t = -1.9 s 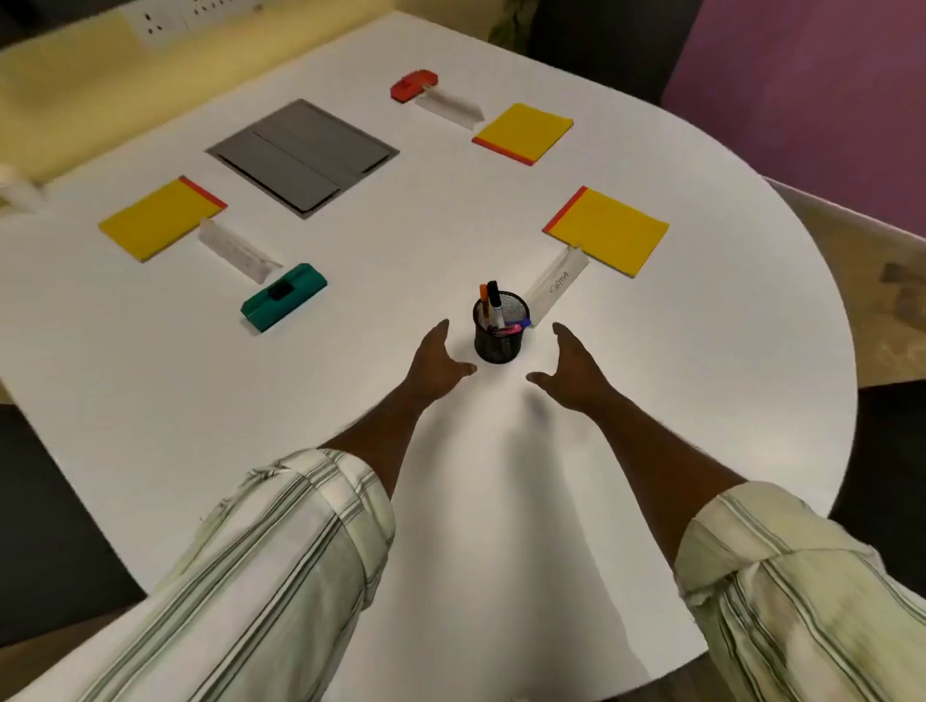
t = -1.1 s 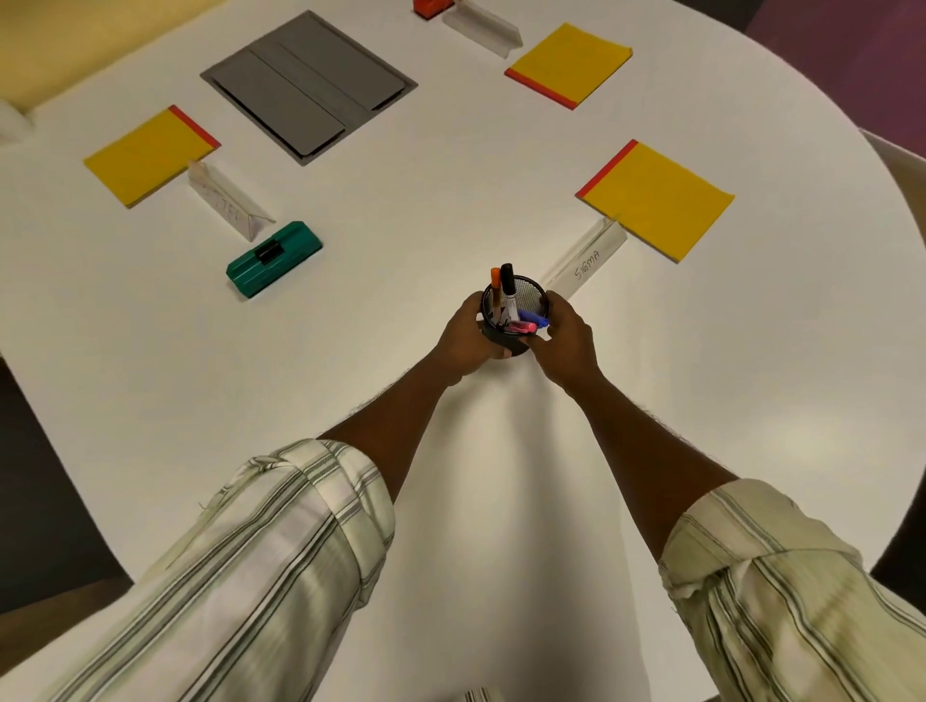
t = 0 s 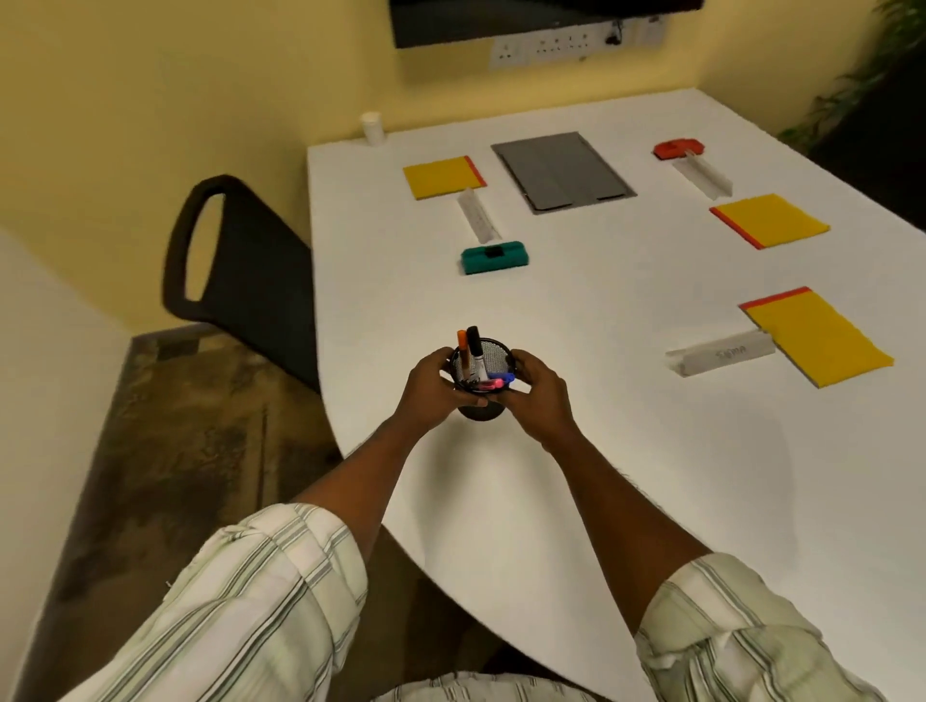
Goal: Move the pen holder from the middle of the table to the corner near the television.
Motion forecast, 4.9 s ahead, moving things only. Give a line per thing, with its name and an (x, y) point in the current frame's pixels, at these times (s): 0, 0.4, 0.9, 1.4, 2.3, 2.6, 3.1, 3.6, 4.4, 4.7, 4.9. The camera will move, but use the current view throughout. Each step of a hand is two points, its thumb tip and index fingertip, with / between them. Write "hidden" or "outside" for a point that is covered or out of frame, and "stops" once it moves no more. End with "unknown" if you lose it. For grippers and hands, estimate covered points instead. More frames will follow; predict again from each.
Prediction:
black mesh pen holder with markers: (482, 379) (288, 415) (51, 454) outside (103, 196) (148, 162) (235, 121) (297, 93) (409, 81) (459, 88) (478, 91)
left hand: (481, 406)/(459, 365) (290, 447)/(268, 406) (52, 485)/(30, 440) outside (90, 206)/(93, 184) (140, 172)/(141, 151) (226, 132)/(236, 115) (281, 94)/(300, 82) (400, 85)/(416, 73) (448, 93)/(460, 82) (463, 95)/(469, 94)
right hand: (484, 398)/(492, 361) (290, 434)/(303, 386) (65, 467)/(98, 409) outside/(22, 307) (103, 207)/(126, 182) (146, 166)/(165, 146) (226, 121)/(245, 108) (291, 101)/(310, 88) (393, 84)/(413, 59) (443, 87)/(466, 75) (462, 90)/(487, 82)

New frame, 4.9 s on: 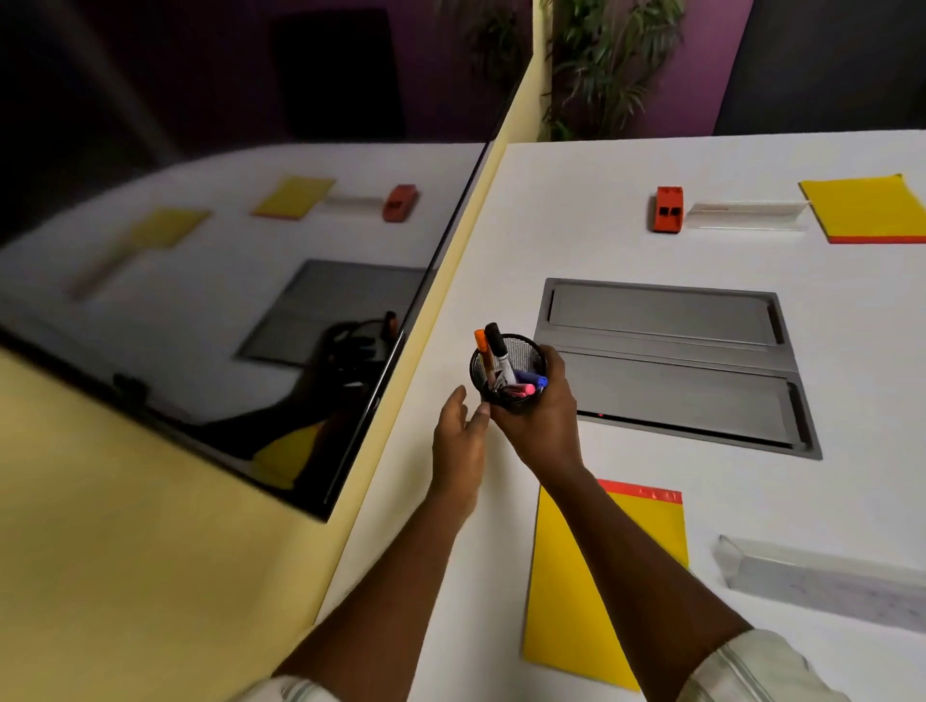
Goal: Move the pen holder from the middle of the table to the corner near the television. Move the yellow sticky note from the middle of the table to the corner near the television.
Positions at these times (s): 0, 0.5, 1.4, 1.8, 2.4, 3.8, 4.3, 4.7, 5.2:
black mesh pen holder with markers: (509, 372) (498, 312) (474, 314) stops
left hand: (487, 406)/(464, 385) (473, 392)/(464, 374) (457, 413)/(451, 397) (460, 417)/(450, 403) (499, 489)/(470, 451) unknown
right hand: (484, 400)/(528, 347) (479, 328)/(511, 288) (460, 333)/(499, 288) (469, 371)/(517, 323) (495, 456)/(559, 394) unknown

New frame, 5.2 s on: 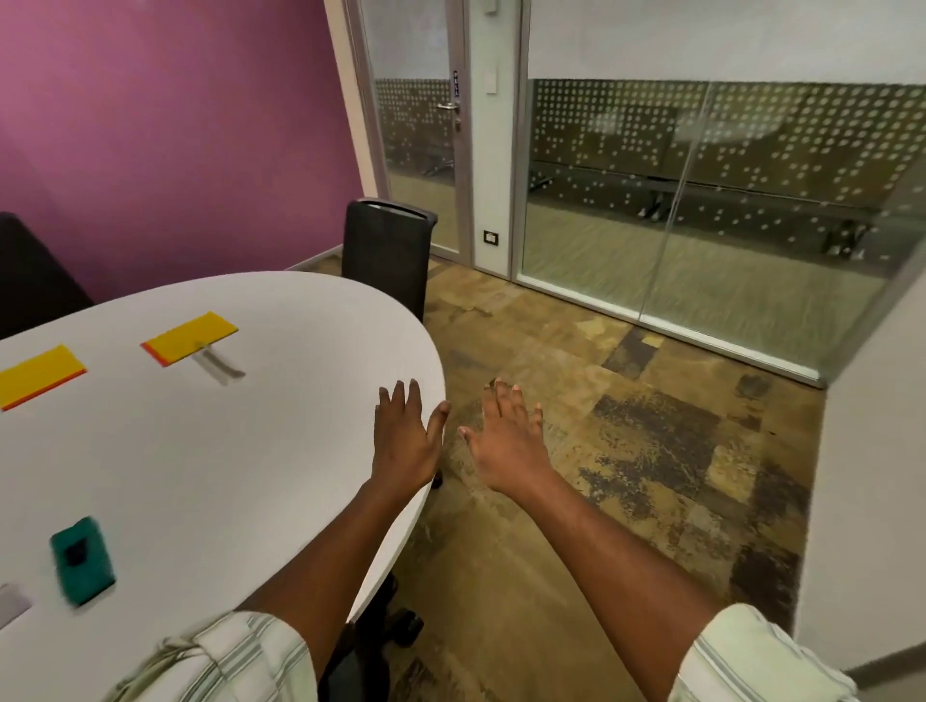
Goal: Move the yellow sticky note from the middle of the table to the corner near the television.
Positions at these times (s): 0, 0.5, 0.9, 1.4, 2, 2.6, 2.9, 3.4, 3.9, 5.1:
left hand: (439, 404)/(408, 379) (514, 315)/(485, 306) (525, 268)/(503, 266) (505, 226)/(488, 227) (481, 196)/(465, 199) (412, 181)/(398, 186) (385, 176)/(371, 182) (335, 179)/(320, 186) (286, 195)/(272, 204) (211, 222)/(213, 236)
right hand: (463, 421)/(489, 381) (535, 312)/(547, 287) (538, 264)/(545, 246) (516, 222)/(523, 209) (487, 196)/(486, 188) (419, 183)/(416, 177) (389, 182)/(383, 176) (337, 181)/(327, 177) (284, 196)/(271, 193) (203, 224)/(182, 229)

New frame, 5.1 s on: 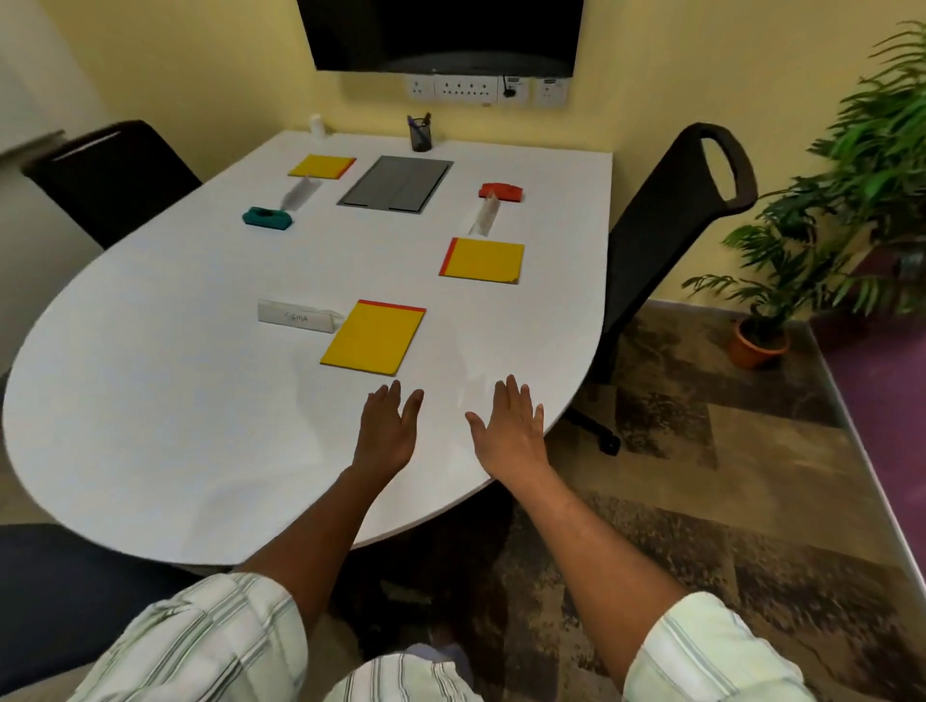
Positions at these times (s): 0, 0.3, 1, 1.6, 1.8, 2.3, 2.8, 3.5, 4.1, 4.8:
yellow notepad with red strip: (375, 336) (375, 336) (375, 336) (378, 332) (378, 333) (382, 341) (390, 340) (435, 425) (383, 561) outside
left hand: (413, 391)/(391, 381) (374, 345)/(360, 354) (327, 329)/(318, 334) (334, 332)/(326, 343) (334, 332)/(327, 344) (333, 339)/(330, 352) (350, 343)/(350, 357) (387, 453)/(377, 445) (329, 650)/(314, 622) outside
right hand: (471, 409)/(501, 379) (448, 369)/(476, 348) (394, 328)/(413, 337) (390, 345)/(407, 359) (391, 347)/(408, 359) (400, 357)/(412, 367) (424, 360)/(430, 362) (495, 437)/(488, 432) (452, 559)/(453, 543) outside

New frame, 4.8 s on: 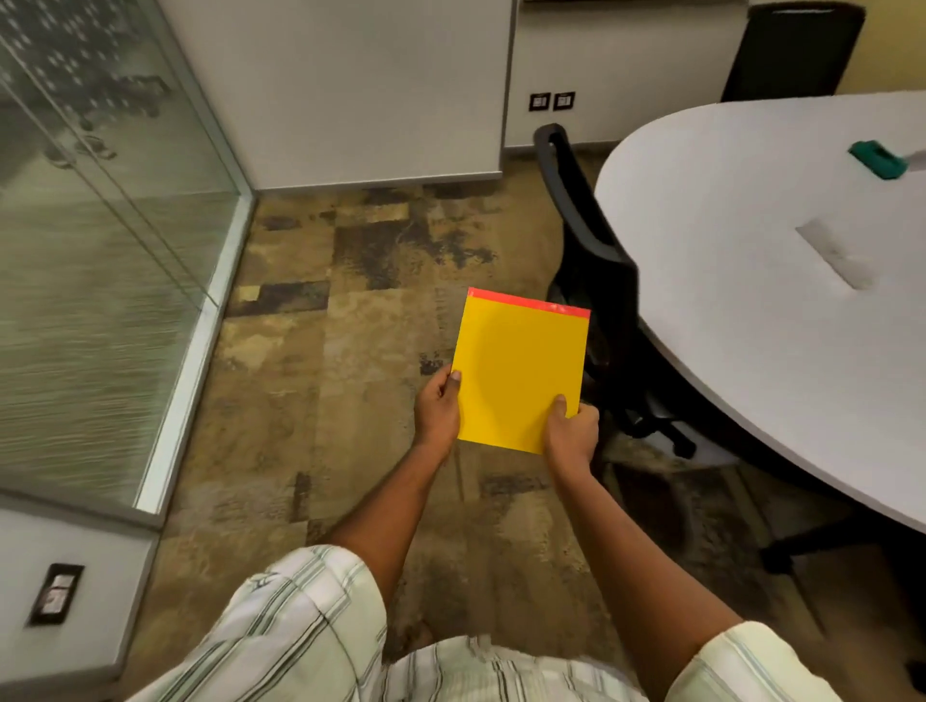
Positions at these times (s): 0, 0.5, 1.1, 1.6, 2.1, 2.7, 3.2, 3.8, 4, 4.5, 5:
yellow notepad with red strip: (519, 371) (412, 284) (408, 182) (419, 113) (475, 73) (538, 30) (572, 3) outside outside outside outside
left hand: (440, 374)/(449, 365) (359, 297)/(375, 304) (364, 192)/(363, 198) (384, 112)/(388, 116) (445, 73)/(453, 76) (513, 30)/(519, 32) outside/(557, 2) outside outside outside outside
right hand: (551, 394)/(553, 406) (452, 300)/(459, 311) (442, 192)/(454, 205) (446, 123)/(455, 137) (496, 87)/(502, 100) (554, 40)/(556, 49) (584, 10)/(585, 18) outside/(654, 4) outside outside outside

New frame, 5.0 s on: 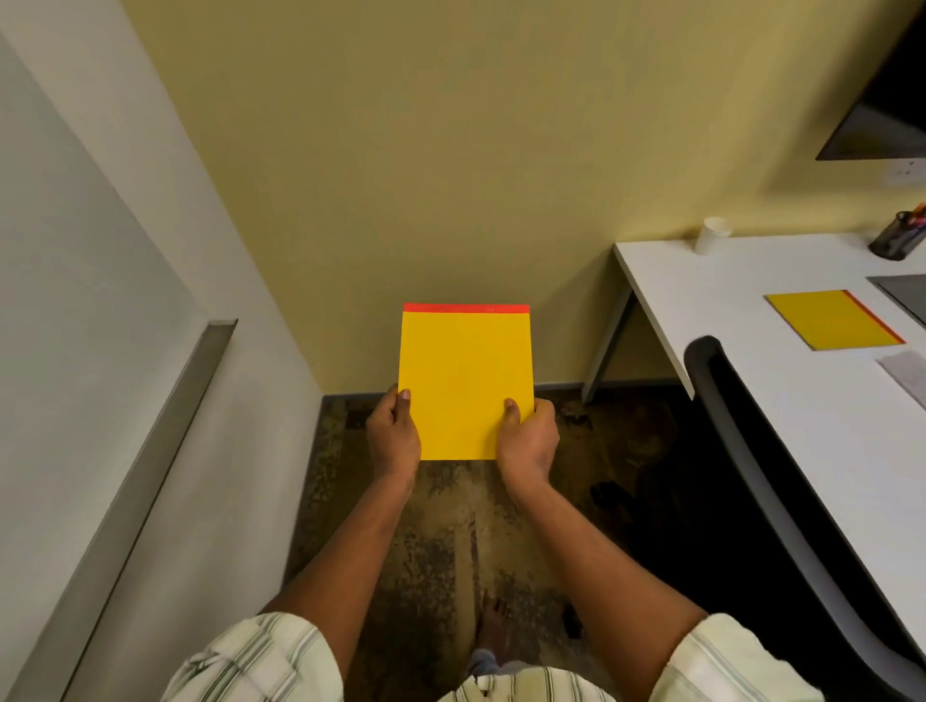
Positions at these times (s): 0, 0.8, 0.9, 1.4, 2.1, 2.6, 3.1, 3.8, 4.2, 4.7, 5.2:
yellow notepad with red strip: (466, 381) (522, 249) (535, 235) (597, 225) (725, 226) (770, 221) (812, 222) (814, 230) (792, 238) (793, 239) (787, 246)
left hand: (405, 387)/(403, 380) (481, 242)/(484, 242) (493, 231)/(496, 231) (562, 211)/(570, 216) (688, 202)/(696, 210) (738, 202)/(743, 209) (771, 198)/(777, 200) (786, 199)/(785, 207) (775, 210)/(769, 218) (772, 221)/(767, 224) (766, 233)/(763, 236)
right hand: (516, 393)/(522, 401) (553, 264)/(560, 274) (562, 252)/(568, 263) (618, 245)/(626, 255) (735, 256)/(736, 269) (779, 244)/(784, 257) (825, 245)/(838, 258) (824, 252)/(828, 262) (802, 257)/(804, 264) (794, 260)/(796, 265) (781, 265)/(794, 276)

